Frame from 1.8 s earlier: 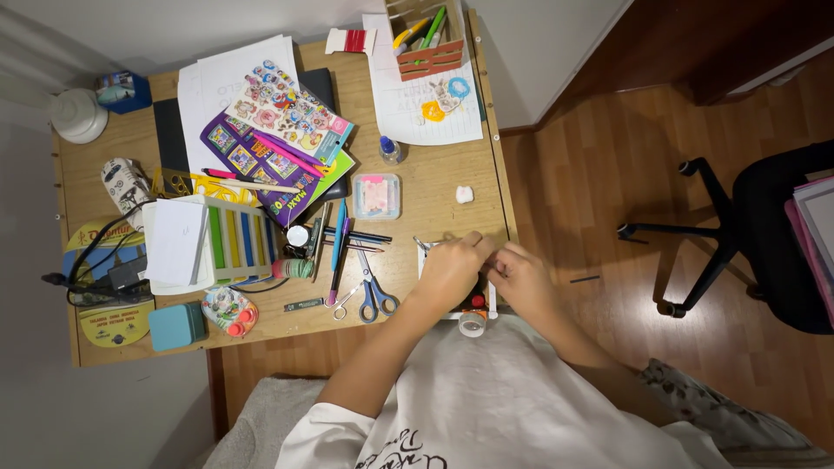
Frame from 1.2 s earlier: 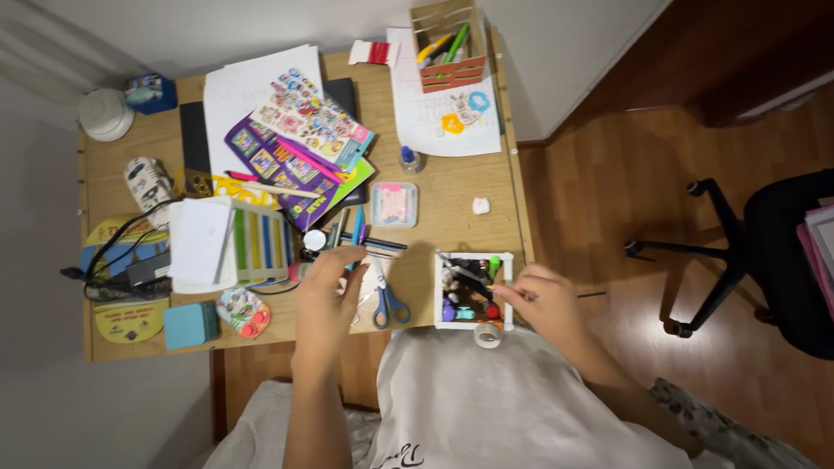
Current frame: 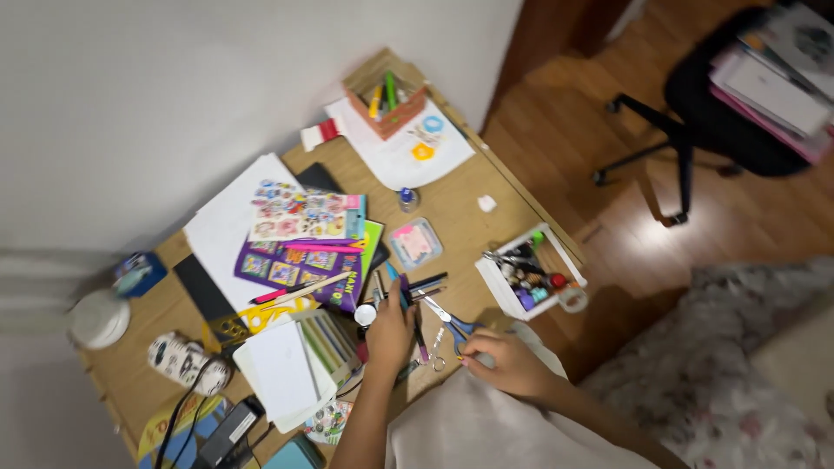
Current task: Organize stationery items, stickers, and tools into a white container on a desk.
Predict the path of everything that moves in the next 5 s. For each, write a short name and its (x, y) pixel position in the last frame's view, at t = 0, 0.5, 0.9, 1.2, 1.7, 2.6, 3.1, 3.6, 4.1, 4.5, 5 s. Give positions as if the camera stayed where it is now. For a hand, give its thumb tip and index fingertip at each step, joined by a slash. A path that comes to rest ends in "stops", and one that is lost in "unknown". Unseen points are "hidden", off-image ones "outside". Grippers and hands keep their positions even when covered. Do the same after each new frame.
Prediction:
light blue pen: (392, 274) (405, 280) (414, 302) (438, 322) (452, 342) (406, 367) (413, 354) (407, 351) (401, 347) stops
thin metal stick tool: (379, 285) (379, 285) (379, 285) (379, 285) (379, 285) (379, 285) (379, 285) (397, 294) (424, 304) (424, 296) (419, 291)
left hand: (415, 309)/(397, 280) (413, 306)/(394, 285) (431, 323)/(430, 301) (452, 334)/(454, 318) (436, 340)/(439, 322) (423, 341)/(410, 331) (420, 329)/(410, 329) (417, 318)/(410, 321) (422, 327)/(415, 327) (418, 340)/(416, 311) (430, 318)/(423, 303)
right hand: (466, 364)/(469, 357) (473, 360)/(474, 352) (469, 341)/(461, 329) (471, 350)/(465, 341) (487, 370)/(501, 360) (483, 361)/(483, 354) (483, 365)/(486, 359) (481, 367)/(483, 363) (480, 360)/(482, 359) (479, 357)/(480, 355) (489, 357)/(482, 348)

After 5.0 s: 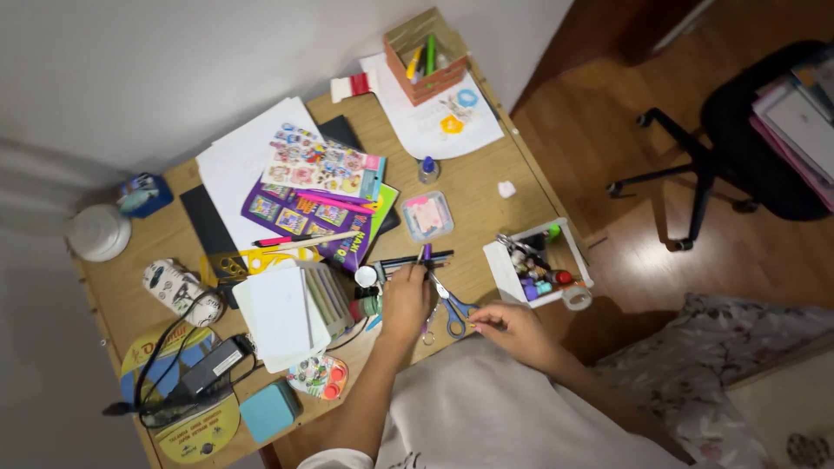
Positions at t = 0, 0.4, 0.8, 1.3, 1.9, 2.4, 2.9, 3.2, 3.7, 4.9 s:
black marker with purple ends: (427, 259) (431, 263) (427, 260) (495, 324) (480, 323) (454, 304) (557, 274) (597, 251) hidden (573, 238)
stack of green and pink tape rolls: (365, 306) (365, 306) (365, 306) (365, 306) (365, 306) (365, 306) (365, 306) (365, 306) (365, 306) (388, 306)
left hand: (426, 284)/(423, 269) (430, 297)/(427, 289) (422, 295)/(422, 278) (458, 335)/(469, 319) (445, 310)/(439, 311) (417, 311)/(403, 302) (509, 280)/(509, 269) (585, 260)/(580, 253) (564, 253)/(569, 245) (327, 395)/(318, 383)
right hand: (479, 330)/(473, 321) (479, 331)/(475, 320) (476, 345)/(472, 336) (489, 337)/(487, 326) (493, 341)/(489, 329) (510, 328)/(503, 322) (630, 272)/(624, 264) (637, 266)/(634, 257) (596, 268)/(589, 262) (387, 325)/(375, 295)

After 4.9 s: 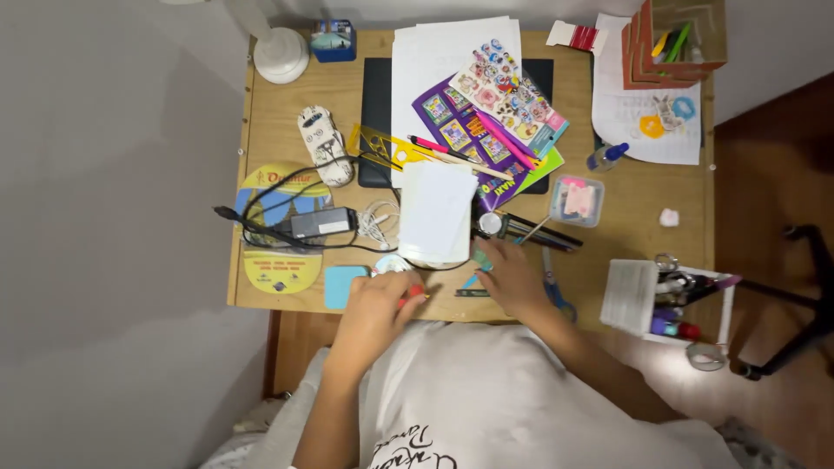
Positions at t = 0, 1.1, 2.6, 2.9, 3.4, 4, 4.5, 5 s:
stack of green and pink tape rolls: (483, 258) (548, 304) (299, 263) (310, 271) stops
small round white-topped jar: (490, 224) (490, 224) (490, 224) (490, 224) (490, 224) (517, 240) (543, 256) (482, 320)
left hand: (423, 302)/(417, 288) (361, 288)/(359, 269) (317, 271)/(305, 262) (285, 241)/(271, 233) (503, 309)/(509, 285) (514, 236)/(516, 217) (534, 250)/(548, 230) (478, 314)/(483, 306)
right hand: (477, 274)/(480, 241) (574, 296)/(538, 277) (458, 310)/(452, 282) (496, 302)/(492, 282) (551, 317)/(548, 301) (604, 332)/(595, 317) (602, 319)/(593, 305) (555, 306)/(554, 294)

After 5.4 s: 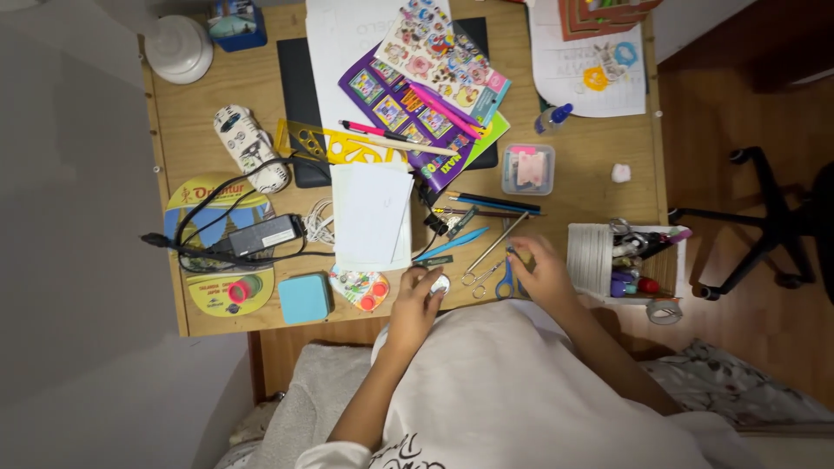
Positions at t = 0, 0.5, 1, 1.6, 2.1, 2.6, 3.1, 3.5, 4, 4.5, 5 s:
small round white-topped jar: (439, 284) (438, 283) (443, 277) (472, 279) (501, 280) stops
black pencil: (496, 201) (473, 197) (494, 192) (589, 288) (654, 254) hidden hidden hidden hidden hidden hidden
left hand: (441, 294)/(440, 268) (436, 290)/(435, 279) (440, 290)/(441, 278) (567, 285)/(577, 270) (650, 252)/(653, 243) (640, 254)/(646, 247) (645, 251)/(648, 243) (650, 253)/(656, 245) (651, 254)/(658, 247) (642, 251)/(651, 245) (643, 252)/(653, 242)
right hand: (510, 259)/(513, 242) (488, 206)/(483, 195) (504, 205)/(500, 192) (589, 298)/(590, 279) (696, 272)/(698, 260) (631, 271)/(626, 275) (613, 274)/(620, 274) (603, 276)/(618, 275) (633, 280)/(618, 266) (637, 287)/(622, 276) (608, 271)/(612, 276)

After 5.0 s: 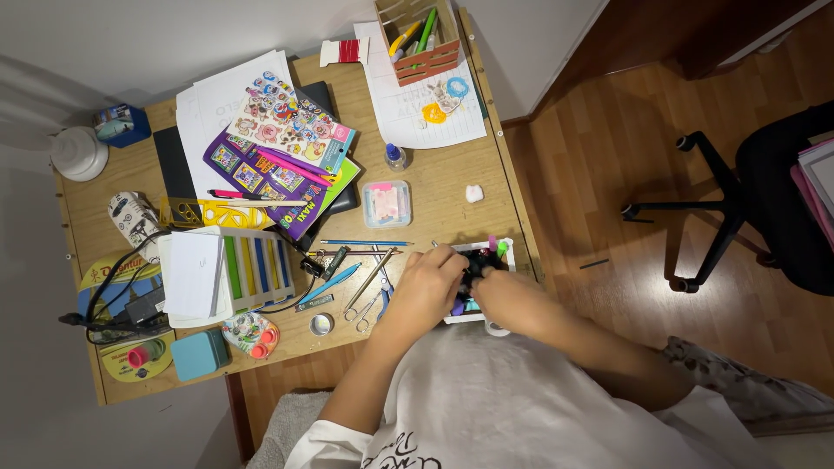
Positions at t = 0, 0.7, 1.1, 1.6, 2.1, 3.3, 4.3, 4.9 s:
left hand: (459, 277)/(464, 267) (458, 280)/(462, 268) (353, 265)/(350, 252) (371, 250)/(376, 238) (369, 235)/(371, 228) (472, 288)/(472, 270) (394, 300)/(377, 288) (392, 268)/(384, 267)
right hand: (475, 294)/(485, 297) (478, 298)/(482, 297) (472, 295)/(492, 301) (475, 293)/(484, 290) (473, 290)/(475, 283) (479, 282)/(477, 272) (476, 285)/(484, 280) (482, 283)/(475, 274)

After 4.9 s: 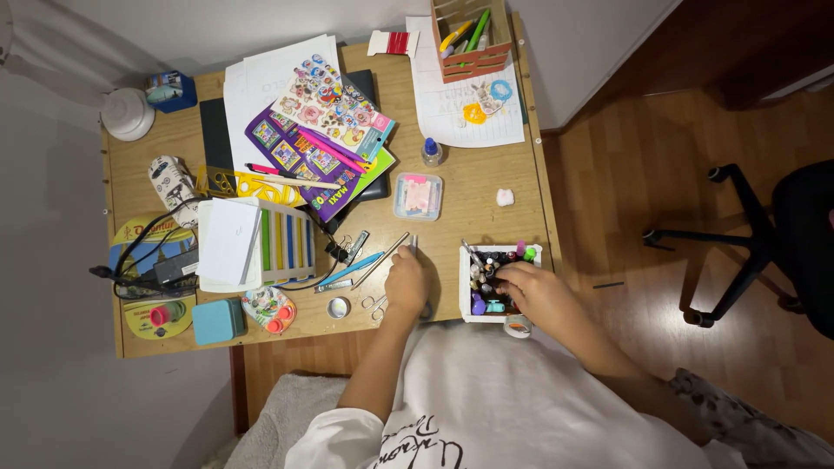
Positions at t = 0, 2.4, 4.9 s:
blue-handled scissors: (418, 280) hidden (484, 281)
left hand: (414, 260)/(407, 258) (403, 115)/(413, 95) (417, 16)/(397, 23)

